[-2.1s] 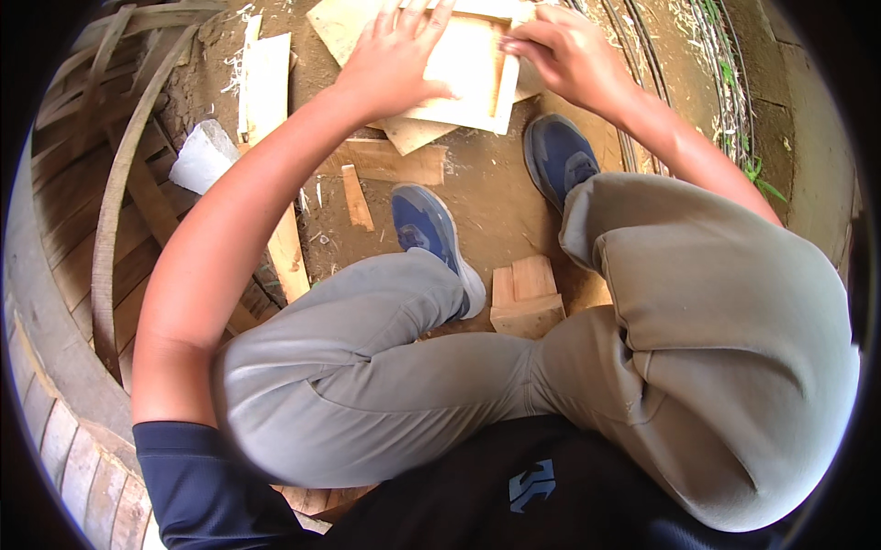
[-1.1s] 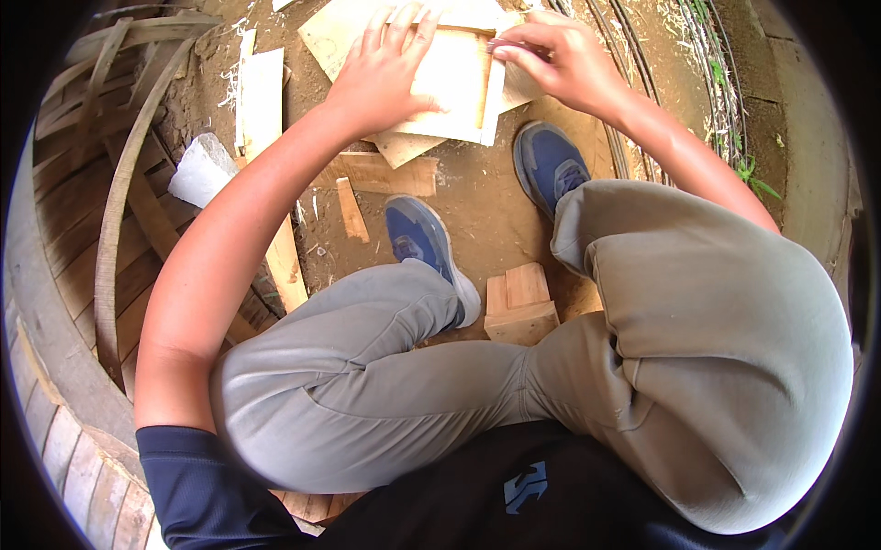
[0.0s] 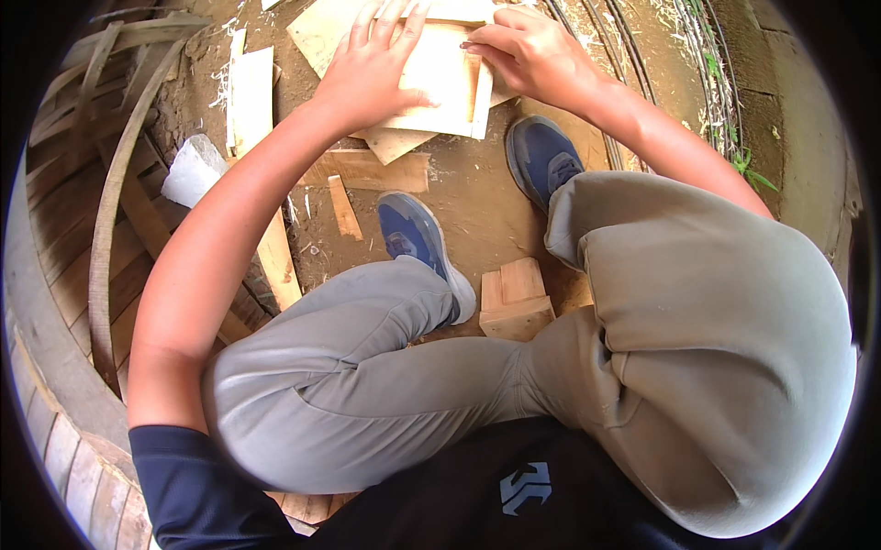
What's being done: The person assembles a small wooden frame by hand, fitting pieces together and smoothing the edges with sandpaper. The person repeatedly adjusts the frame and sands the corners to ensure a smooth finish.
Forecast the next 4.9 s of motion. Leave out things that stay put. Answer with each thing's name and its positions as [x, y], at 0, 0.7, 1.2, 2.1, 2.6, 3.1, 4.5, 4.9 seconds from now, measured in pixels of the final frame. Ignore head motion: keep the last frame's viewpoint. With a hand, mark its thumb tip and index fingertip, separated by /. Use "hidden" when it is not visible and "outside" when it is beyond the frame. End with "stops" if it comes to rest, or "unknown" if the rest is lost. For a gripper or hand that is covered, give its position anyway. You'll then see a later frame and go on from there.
reddish sandpaper with white backing: [475, 47] [500, 56] [547, 40] [523, 45] [506, 36] [502, 48] [520, 44] [494, 27]
right hand: [480, 52]/[476, 41] [505, 62]/[505, 51] [550, 41]/[546, 33] [526, 52]/[518, 39] [499, 45]/[498, 37] [505, 52]/[500, 42] [509, 29]/[501, 20] [500, 39]/[489, 23]

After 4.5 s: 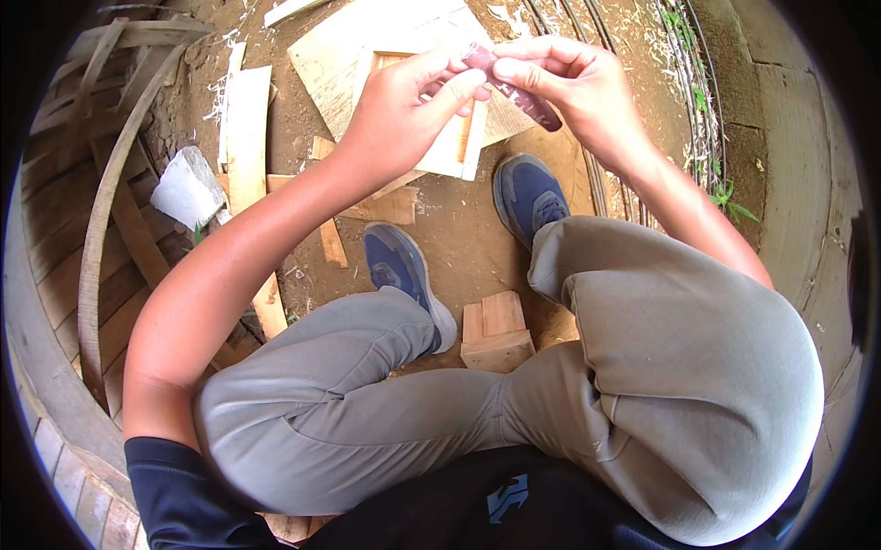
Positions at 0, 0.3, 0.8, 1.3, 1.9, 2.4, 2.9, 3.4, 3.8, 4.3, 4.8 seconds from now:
reddish sandpaper with white backing: [512, 88] [488, 69] [504, 91] [503, 99] [497, 106] [495, 105] [498, 104] [502, 107] [500, 92] [488, 78] [481, 88]
left hand: [475, 82]/[480, 80] [472, 81]/[473, 78] [473, 82]/[471, 66] [479, 89]/[472, 77] [466, 96]/[476, 87] [457, 93]/[468, 84] [444, 84]/[449, 82] [464, 96]/[460, 90] [454, 88]/[453, 59] [433, 66]/[447, 55] [463, 88]/[465, 83]
right hand: [504, 73]/[496, 61] [494, 84]/[484, 65] [496, 83]/[483, 74] [491, 89]/[483, 70] [502, 93]/[486, 76] [498, 87]/[483, 49] [512, 83]/[488, 54] [512, 101]/[498, 75] [525, 84]/[509, 61] [557, 68]/[523, 71] [547, 77]/[519, 61]

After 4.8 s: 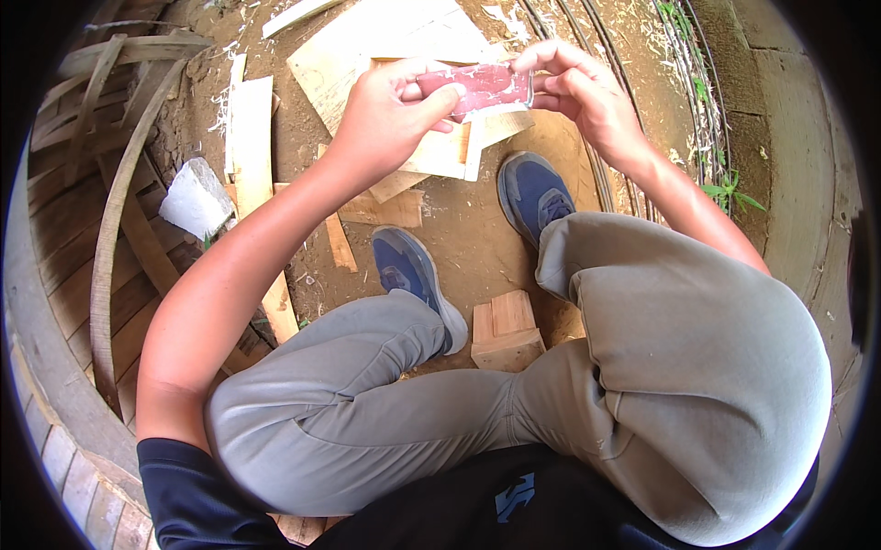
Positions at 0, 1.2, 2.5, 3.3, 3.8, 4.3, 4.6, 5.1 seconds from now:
reddish sandpaper with white backing: [476, 89] [493, 95] [496, 108] [486, 101] [475, 107] [464, 100] [479, 106] [486, 103]
left hand: [459, 90]/[461, 85] [478, 113]/[467, 53] [467, 87]/[484, 66] [475, 98]/[468, 76] [470, 89]/[464, 78] [445, 79]/[442, 74] [457, 91]/[459, 81] [456, 93]/[456, 68]
right hand: [541, 75]/[512, 61] [480, 127]/[470, 60] [511, 61]/[512, 49] [517, 88]/[484, 70] [519, 96]/[476, 82] [512, 109]/[476, 42] [494, 94]/[475, 73] [512, 94]/[490, 78]

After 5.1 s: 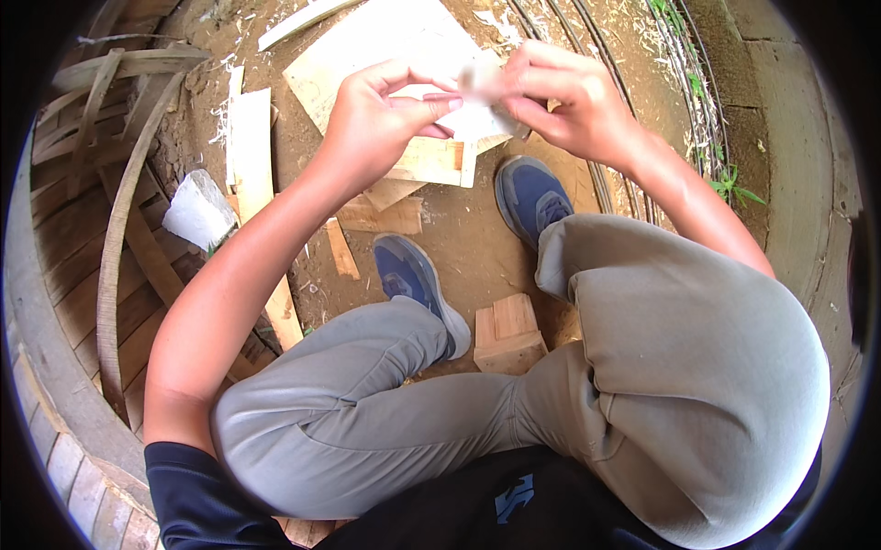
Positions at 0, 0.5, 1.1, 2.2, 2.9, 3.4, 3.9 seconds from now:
reddish sandpaper with white backing: [479, 110] [478, 108] [471, 112] [481, 123] [505, 132] [508, 128] [516, 120]
left hand: [449, 100]/[448, 75] [464, 119]/[465, 79] [465, 129]/[456, 80] [463, 138]/[471, 107] [475, 136]/[471, 131] [482, 132]/[484, 119] [481, 128]/[479, 121]
right hand: [504, 100]/[481, 85] [516, 127]/[493, 117] [497, 114]/[486, 100] [478, 132]/[471, 136] [491, 153]/[486, 126] [497, 139]/[496, 123] [497, 134]/[494, 119]

